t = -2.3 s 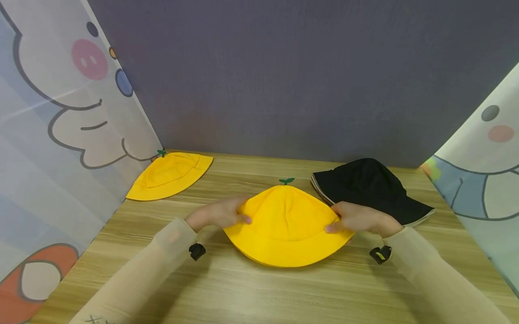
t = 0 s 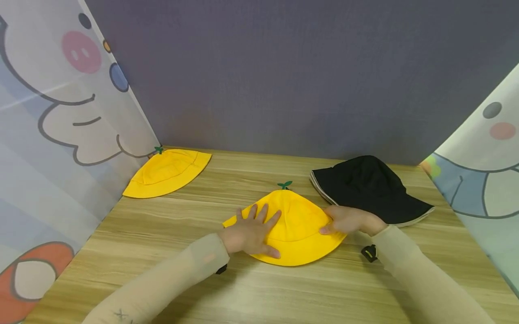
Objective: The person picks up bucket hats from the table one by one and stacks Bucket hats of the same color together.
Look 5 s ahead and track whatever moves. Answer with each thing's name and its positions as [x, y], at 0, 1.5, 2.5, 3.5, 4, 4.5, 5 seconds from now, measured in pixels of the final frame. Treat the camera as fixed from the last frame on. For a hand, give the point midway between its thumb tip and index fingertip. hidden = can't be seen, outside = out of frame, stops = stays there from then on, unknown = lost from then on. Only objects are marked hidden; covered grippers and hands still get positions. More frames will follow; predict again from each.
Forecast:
yellow bucket hat with green sprout: [286, 227] [286, 227] [284, 220] stops
left hand: [281, 237] [280, 238] [275, 229] [241, 193] [212, 180] [182, 170] [154, 172]
right hand: [321, 232] [295, 239] [295, 228] stops

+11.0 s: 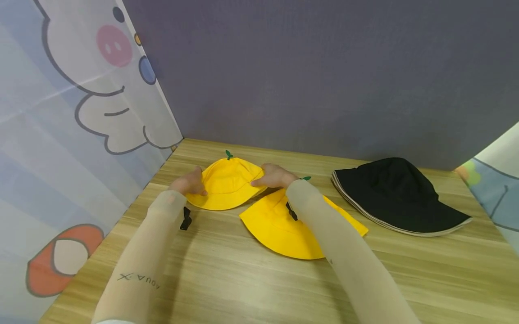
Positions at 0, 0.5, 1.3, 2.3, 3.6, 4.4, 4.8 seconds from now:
yellow bucket hat with green sprout: [228, 184] [228, 183] [229, 181] [257, 177] [299, 201] [302, 217] [301, 218]
left hand: [199, 183] [198, 184] [200, 178] [223, 173] [263, 193] [269, 207] [268, 209]
right hand: [255, 175] [251, 173] [255, 173] [288, 175] [338, 206] [340, 223] [339, 222]

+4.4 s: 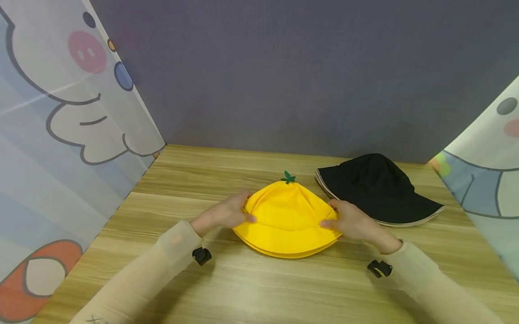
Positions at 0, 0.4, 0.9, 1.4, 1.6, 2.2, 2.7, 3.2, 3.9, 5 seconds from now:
yellow bucket hat with green sprout: [287, 217] [286, 217] [287, 218] [287, 219] [287, 219] [288, 219] [285, 218] [274, 210] [264, 203] [252, 193]
left hand: [255, 209] [254, 211] [256, 212] [280, 225] [286, 230] [288, 230] [283, 228] [270, 220] [259, 212] [247, 200]
right hand: [325, 220] [324, 219] [324, 220] [323, 221] [323, 220] [307, 226] [297, 229] [283, 221] [271, 214] [258, 202]

